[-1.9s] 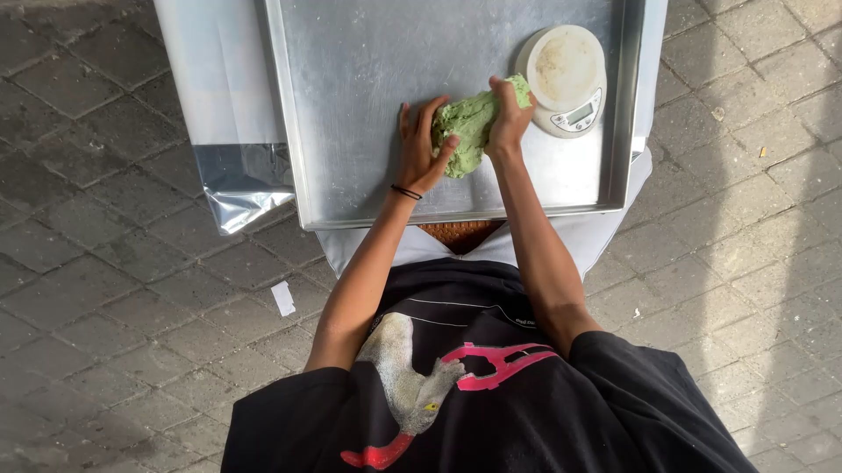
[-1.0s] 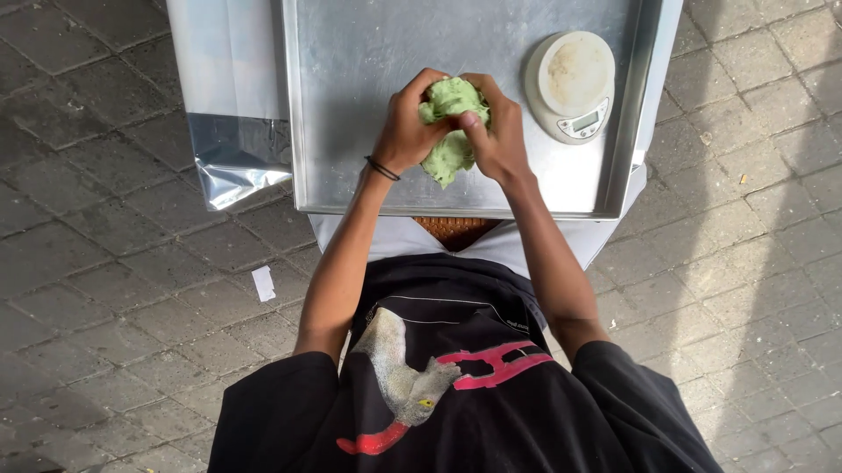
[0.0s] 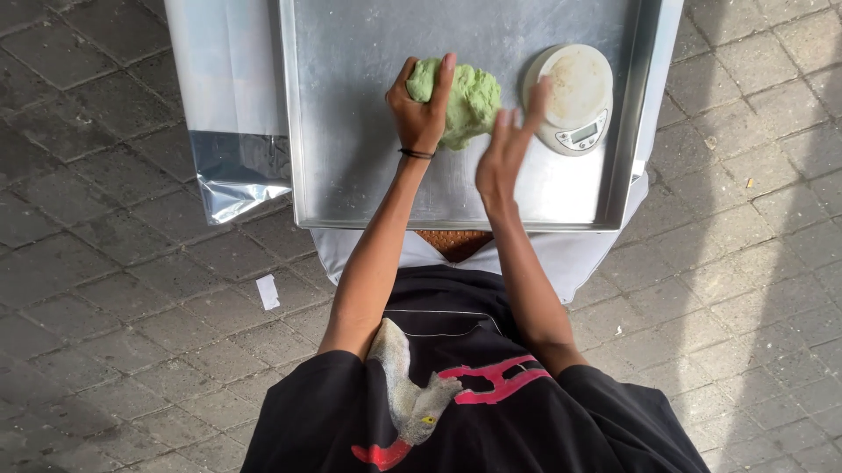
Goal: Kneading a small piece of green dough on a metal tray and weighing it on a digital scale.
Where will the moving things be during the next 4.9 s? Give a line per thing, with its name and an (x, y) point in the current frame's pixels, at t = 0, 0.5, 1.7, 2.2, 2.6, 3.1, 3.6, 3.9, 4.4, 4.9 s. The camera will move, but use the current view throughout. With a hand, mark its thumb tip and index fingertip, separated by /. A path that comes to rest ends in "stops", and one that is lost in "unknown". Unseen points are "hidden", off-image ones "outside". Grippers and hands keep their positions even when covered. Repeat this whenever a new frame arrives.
green dough: (458, 100) (463, 155) (443, 103) (443, 121) (455, 104) (428, 123) (449, 173) (451, 171) (476, 121) (449, 105)
left hand: (450, 60)/(437, 91) (460, 119)/(455, 149) (447, 89)/(432, 99) (431, 127)/(424, 99) (462, 142)/(422, 70) (445, 120)/(413, 105) (465, 152)/(447, 160) (412, 125)/(453, 152) (430, 125)/(452, 92) (441, 95)/(415, 98)
right hand: (504, 112)/(546, 80) (468, 138)/(478, 147) (437, 120)/(470, 77) (457, 86)/(456, 113) (495, 97)/(480, 112) (477, 130)/(490, 91) (471, 131)/(463, 150) (482, 129)/(479, 158) (522, 121)/(502, 121) (504, 113)/(506, 70)

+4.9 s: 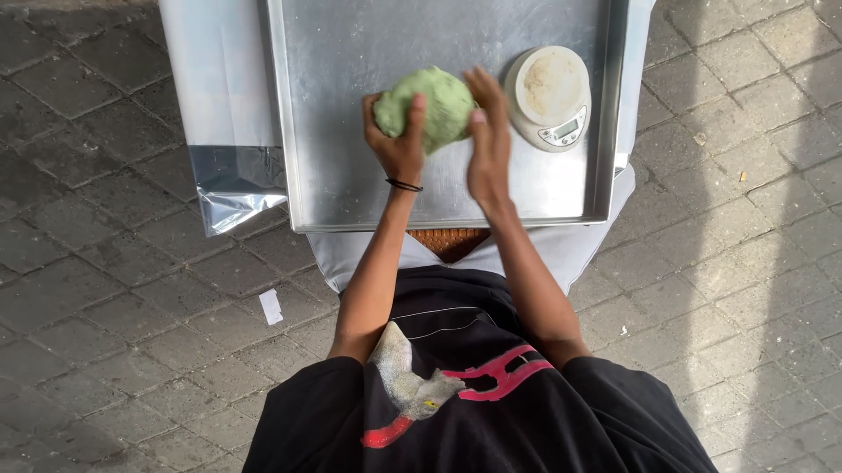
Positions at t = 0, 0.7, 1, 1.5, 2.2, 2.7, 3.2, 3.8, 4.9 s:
green dough: (428, 108) (440, 118) (452, 116) (448, 131) (460, 143) (459, 149) (469, 161) (490, 165) (436, 139)
left hand: (418, 98)/(396, 103) (446, 101)/(431, 87) (473, 128)/(445, 105) (476, 130)/(476, 115) (478, 129)/(465, 140) (441, 101)/(461, 108) (453, 146)/(459, 127) (469, 154)/(470, 139) (462, 154)/(453, 140)
right hand: (476, 109)/(476, 70) (482, 97)/(463, 115) (486, 92)/(486, 82) (447, 147)/(473, 99) (448, 135)/(476, 146) (468, 117)/(475, 139) (509, 117)/(487, 141) (553, 131)/(517, 159) (443, 148)/(449, 108)

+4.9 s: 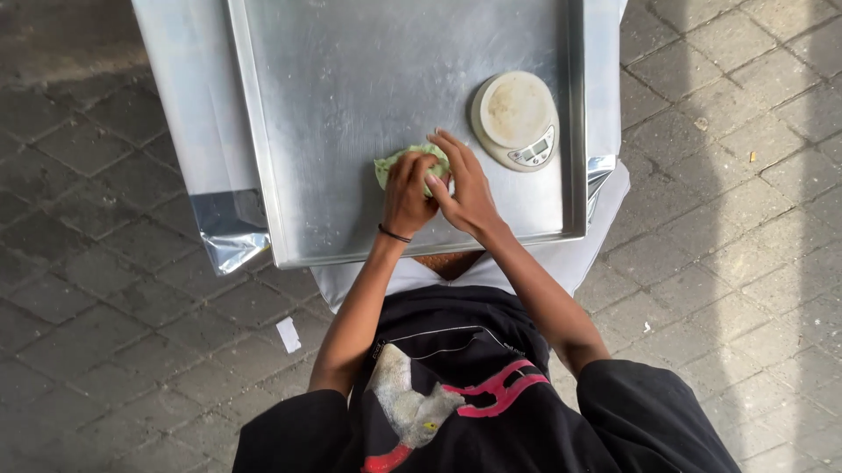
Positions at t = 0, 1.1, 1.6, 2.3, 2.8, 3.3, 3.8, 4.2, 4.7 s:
green dough: (413, 171) (384, 166) (384, 166) (396, 173) (400, 157) (413, 163) (418, 179) (397, 152) (380, 153)
left hand: (449, 175)/(439, 163) (437, 190)/(411, 112) (417, 211)/(390, 150) (386, 161)/(383, 148) (379, 162)/(383, 147) (377, 160)/(375, 144) (371, 162)/(382, 149) (397, 172)/(387, 134) (408, 154)/(353, 124)
right hand: (427, 174)/(429, 134) (464, 134)/(464, 121) (463, 136)/(461, 123) (382, 189)/(398, 164) (379, 152)/(402, 149) (423, 131)/(427, 142) (430, 164)/(442, 159) (464, 181)/(427, 121) (449, 129)/(479, 87)

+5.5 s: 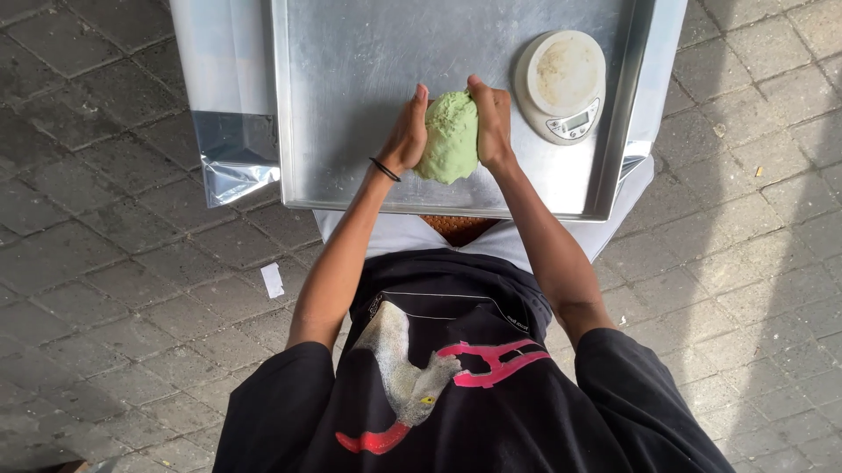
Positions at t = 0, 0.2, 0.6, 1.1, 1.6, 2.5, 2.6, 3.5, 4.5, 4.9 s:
green dough: (450, 137) (468, 133) (484, 120) (452, 108) (460, 123) (461, 112) (459, 104) (468, 118) stops
left hand: (422, 85)/(448, 129) (376, 71)/(462, 116) (429, 112)/(462, 91) (396, 76)/(406, 90) (446, 83)/(427, 120) (398, 64)/(451, 71) (396, 68)/(426, 67) (433, 79)/(428, 114) (453, 137)/(453, 106) (453, 157)/(446, 119)
right hand: (471, 78)/(487, 116) (518, 79)/(496, 95) (542, 95)/(514, 100) (505, 113)/(484, 84) (476, 97)/(473, 120) (514, 88)/(491, 107) (502, 86)/(493, 109) (502, 86)/(534, 32) (477, 102)/(493, 136) (483, 105)/(482, 124)

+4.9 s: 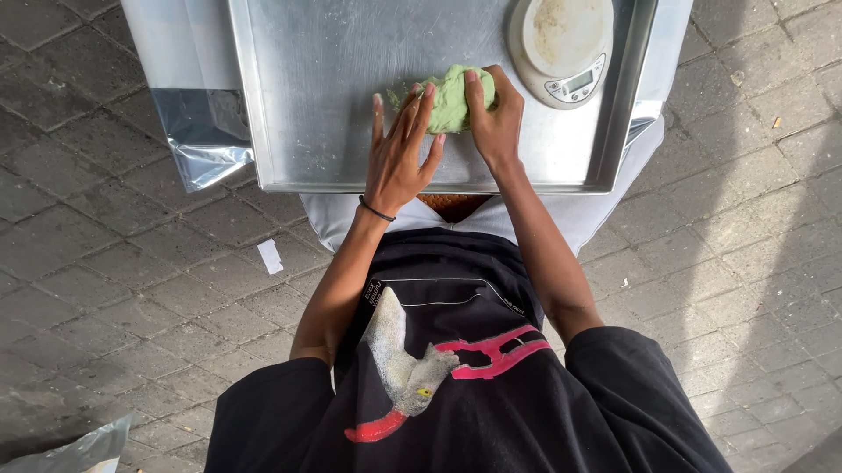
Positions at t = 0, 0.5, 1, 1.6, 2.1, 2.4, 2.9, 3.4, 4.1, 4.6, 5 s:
green dough: (453, 100) (442, 99) (434, 90) (465, 88) (471, 101) (488, 127) (488, 116) (473, 118) (477, 129) (486, 126) (492, 134)
left hand: (441, 133)/(431, 91) (430, 117)/(427, 78) (408, 97)/(406, 61) (440, 74)/(448, 71) (451, 80)/(445, 101) (492, 142)/(477, 138) (482, 138)/(472, 91) (474, 124)/(464, 77) (474, 114)/(468, 89) (492, 74)/(473, 110) (460, 122)/(464, 87)
right hand: (472, 73)/(471, 94) (425, 130)/(452, 61) (407, 89)/(441, 80) (464, 77)/(467, 71) (570, 116)/(554, 59) (544, 118)/(550, 111) (493, 103)/(505, 76) (470, 93)/(494, 79) (498, 101)/(492, 118) (499, 73)/(515, 106) (516, 92)/(516, 125)

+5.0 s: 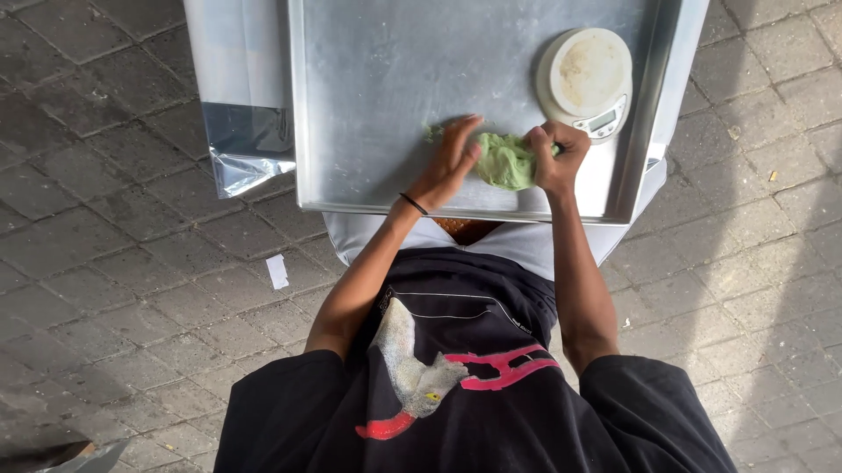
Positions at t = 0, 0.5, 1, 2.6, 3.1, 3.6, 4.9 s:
green dough: (508, 160) (508, 155) (460, 127) (483, 133) (476, 135) (467, 137) (481, 135)
left hand: (479, 147)/(484, 118) (479, 161)/(490, 118) (436, 147)/(435, 109) unknown
right hand: (532, 124)/(530, 153) (521, 130)/(533, 165) (523, 129)/(579, 71) (531, 86)/(505, 112) (524, 88)/(498, 111) (512, 100)/(488, 109) (487, 99)/(492, 122)

